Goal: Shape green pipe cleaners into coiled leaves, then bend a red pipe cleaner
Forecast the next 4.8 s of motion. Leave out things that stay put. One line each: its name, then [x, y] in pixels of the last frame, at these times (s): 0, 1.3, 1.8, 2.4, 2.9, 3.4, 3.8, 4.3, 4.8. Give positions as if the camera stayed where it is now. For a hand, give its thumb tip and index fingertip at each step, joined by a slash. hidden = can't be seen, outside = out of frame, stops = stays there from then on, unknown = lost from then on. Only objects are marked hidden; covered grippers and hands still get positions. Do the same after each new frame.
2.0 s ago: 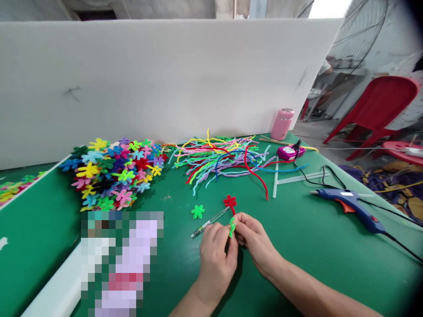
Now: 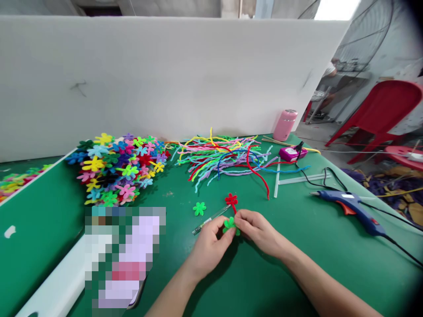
green pipe-cleaner flower: [231, 225] [230, 223] [233, 225] [232, 227] [230, 227] [231, 232] [234, 231] [227, 217] [229, 241]
left hand: [235, 228]/[235, 237] [234, 223]/[230, 229] [232, 220]/[232, 232] [235, 224]/[229, 237] [233, 223]/[233, 232] [233, 227]/[231, 239] [237, 230]/[238, 241] [232, 219]/[233, 227] [234, 225]/[230, 235]
right hand: [235, 218]/[239, 231] [239, 211]/[233, 215] [238, 218]/[234, 218] [236, 221]/[234, 224] [237, 229]/[232, 224] [239, 233]/[233, 234] [236, 227]/[243, 236] [234, 218]/[232, 224] [233, 234]/[237, 239]

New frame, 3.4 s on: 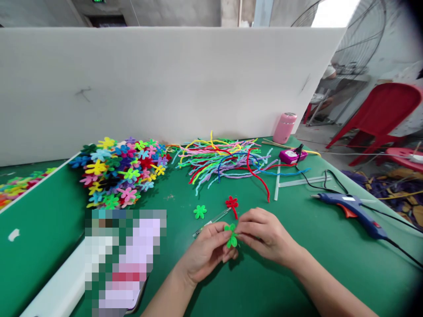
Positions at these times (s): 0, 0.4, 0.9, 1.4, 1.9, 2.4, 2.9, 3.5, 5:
green pipe-cleaner flower: [231, 235] [235, 234] [228, 220] [230, 244] [230, 235] [228, 220] [228, 231] [213, 216] [228, 219]
left hand: [233, 230]/[231, 242] [237, 233]/[238, 245] [232, 222]/[234, 230] [234, 228]/[230, 239] [230, 223]/[229, 232] [233, 226]/[233, 231] [232, 234]/[230, 243] [214, 222]/[213, 234] [229, 225]/[229, 231]
right hand: [239, 236]/[234, 237] [237, 230]/[243, 239] [234, 221]/[232, 227] [234, 237]/[238, 242] [231, 225]/[238, 233] [234, 220]/[236, 223] [235, 230]/[230, 231] [240, 229]/[242, 222] unknown

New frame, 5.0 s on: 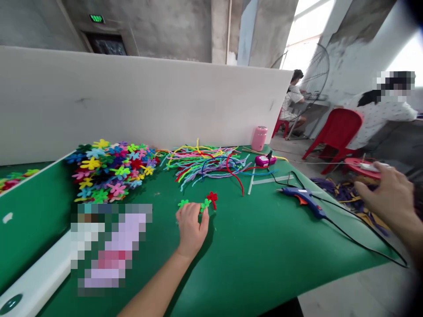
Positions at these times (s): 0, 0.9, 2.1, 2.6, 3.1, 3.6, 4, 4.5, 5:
green pipe-cleaner flower: [206, 205] [204, 207] [207, 215] [207, 210] [203, 211] [202, 210] [205, 213] [205, 215] [203, 211]
left hand: [206, 209]/[206, 215] [204, 208]/[205, 219] [203, 211]/[203, 222] [204, 210]/[206, 217] [201, 209]/[201, 218] [203, 213]/[202, 221] [205, 215]/[203, 227] [203, 218]/[198, 229] [201, 214]/[196, 226]

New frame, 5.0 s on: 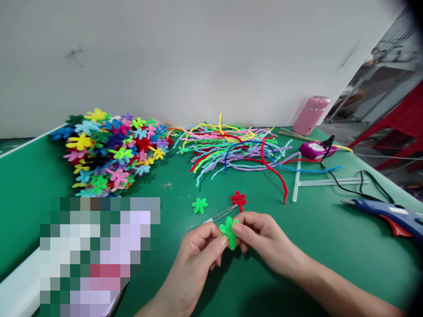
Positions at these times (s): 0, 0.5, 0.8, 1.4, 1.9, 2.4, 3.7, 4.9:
green pipe-cleaner flower: [229, 232] [231, 236] [231, 238] [228, 235] [231, 234] [231, 233] [230, 244] [232, 246]
left hand: [227, 237]/[219, 257] [231, 234]/[228, 247] [231, 234]/[228, 251] [232, 233]/[222, 246] [233, 235]/[228, 247] [231, 233]/[230, 249] [236, 243]/[236, 255] [237, 243]/[236, 262]
right hand: [232, 225]/[235, 239] [236, 221]/[238, 234] [234, 226]/[242, 240] [235, 226]/[233, 234] [252, 199]/[250, 195] [233, 229]/[237, 234] [234, 236]/[242, 246] [234, 232]/[243, 244]

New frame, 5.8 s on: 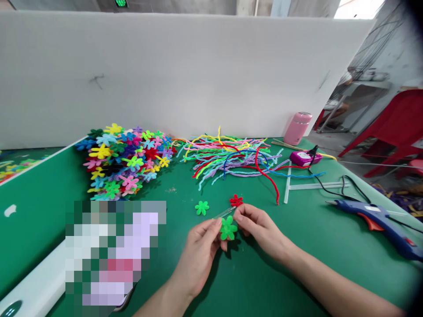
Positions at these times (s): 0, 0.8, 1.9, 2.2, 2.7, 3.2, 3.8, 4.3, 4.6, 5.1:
green pipe-cleaner flower: [228, 228] [232, 228] [230, 225] [230, 226] [232, 236] [231, 232] [228, 232] [233, 243] [233, 235] [230, 234]
left hand: [224, 220]/[228, 234] [233, 231]/[232, 245] [224, 221]/[228, 236] [228, 226]/[228, 239] [229, 230]/[226, 246] [229, 225]/[227, 241] [232, 230]/[228, 242] [240, 240]/[231, 253] [236, 233]/[233, 246] [233, 231]/[231, 243]
right hand: [235, 215]/[240, 227] [231, 221]/[239, 233] [235, 218]/[240, 233] [234, 221]/[238, 235] [231, 231]/[240, 241] [234, 221]/[239, 232] [232, 225]/[238, 233] [231, 229]/[239, 239] [232, 220]/[238, 232] [231, 221]/[239, 234]

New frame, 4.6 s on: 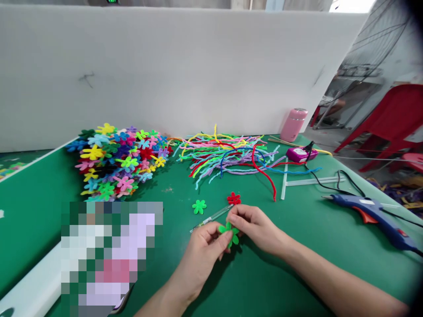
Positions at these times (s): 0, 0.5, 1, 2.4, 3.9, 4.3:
green pipe-cleaner flower: [229, 233] [227, 232] [224, 226] [197, 204] stops
long red pipe cleaner: [259, 171] [259, 171] [259, 171] [259, 171] [275, 153] [219, 174]
clear pen: [211, 218] [211, 218] [211, 218] [219, 216] [227, 231] [227, 232]
left hand: [233, 231]/[230, 244] [230, 229]/[229, 241] [222, 219]/[229, 230] [218, 221]/[221, 213] [234, 230]/[240, 216] [226, 230]/[223, 203]
right hand: [229, 218]/[235, 230] [228, 219]/[236, 232] [229, 216]/[235, 229] [245, 201]/[242, 199] [280, 164]/[273, 163] [261, 191]/[249, 183]

